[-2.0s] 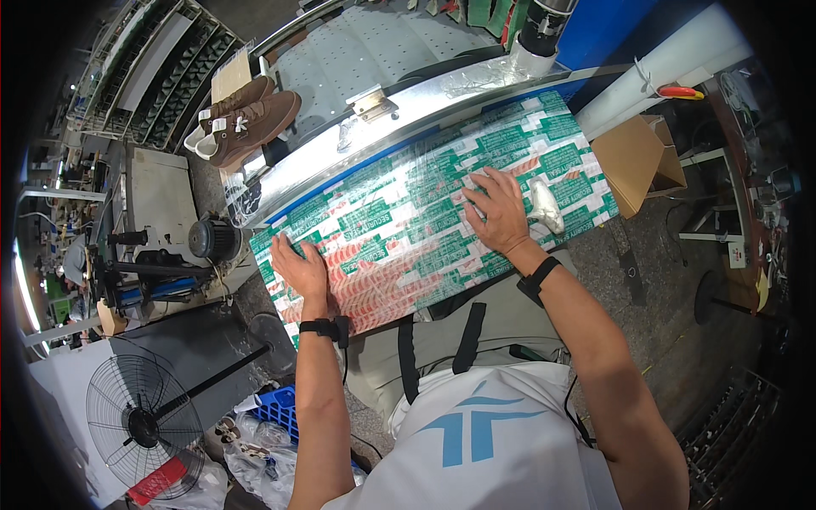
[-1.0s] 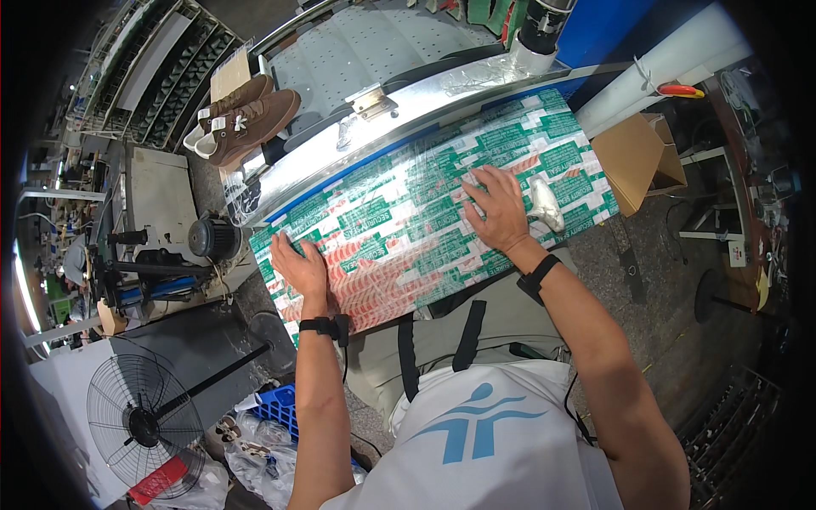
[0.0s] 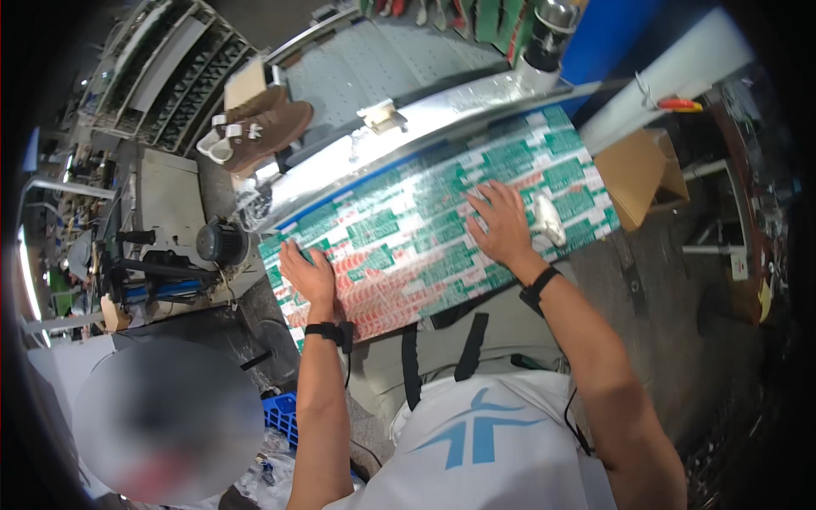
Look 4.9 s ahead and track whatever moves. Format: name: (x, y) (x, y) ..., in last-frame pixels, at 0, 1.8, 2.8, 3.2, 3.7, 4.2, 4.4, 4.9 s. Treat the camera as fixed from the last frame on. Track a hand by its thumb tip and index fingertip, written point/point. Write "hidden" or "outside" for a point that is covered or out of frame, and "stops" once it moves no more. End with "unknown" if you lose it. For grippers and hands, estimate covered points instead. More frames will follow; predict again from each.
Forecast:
left hand: (314, 250)/(293, 241) (484, 314)/(484, 301) (470, 330)/(473, 317) (472, 331)/(476, 318) (470, 331)/(476, 319) (470, 326)/(476, 313) (466, 329)/(471, 316) (474, 322)/(476, 307)
right hand: (472, 219)/(473, 197) (425, 325)/(429, 320) (423, 332)/(426, 327) (421, 331)/(424, 327) (419, 332)/(422, 327) (421, 334)/(425, 329) (422, 332)/(425, 328) (456, 268)/(454, 264)

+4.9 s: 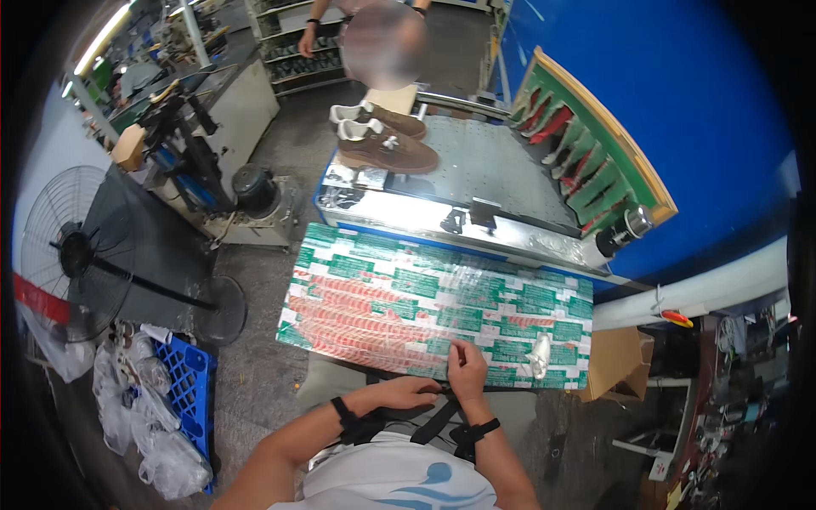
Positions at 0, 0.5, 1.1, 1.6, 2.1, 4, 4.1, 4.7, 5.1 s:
pair of brown sneakers with white laces: hidden hidden hidden (578, 191) (572, 195) (386, 144) stops
left hand: (435, 399)/(439, 389) (364, 253)/(356, 234) (365, 262)/(354, 240) (366, 265)/(355, 242) (366, 268)/(355, 243) (379, 265)/(364, 242) stops
right hand: (448, 349)/(448, 345) (444, 351)/(443, 346) (526, 197)/(524, 194) (589, 200)/(606, 193) (587, 199)/(606, 183) (364, 78)/(361, 101) (361, 77)/(361, 100) (496, 282)/(502, 259) (520, 326)/(539, 312)

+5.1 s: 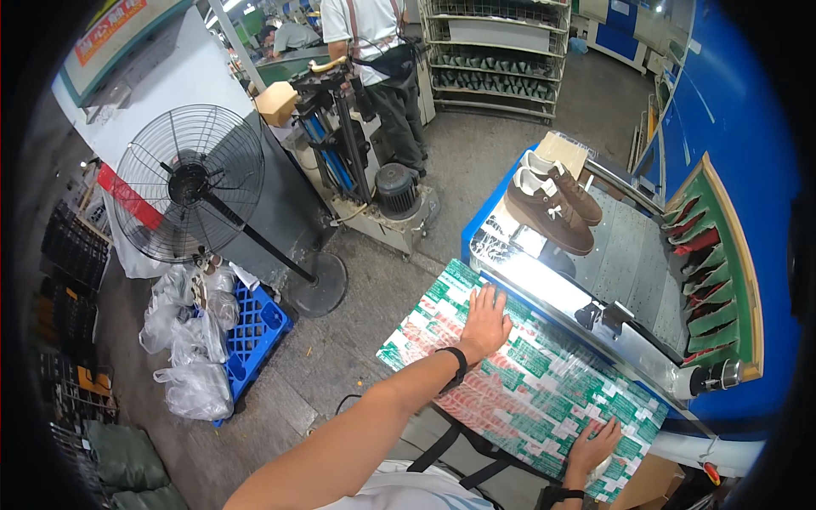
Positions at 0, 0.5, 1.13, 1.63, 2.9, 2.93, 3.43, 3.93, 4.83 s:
right hand: (594, 428)/(616, 422) (605, 425)/(615, 418) (613, 417)/(613, 416) stops

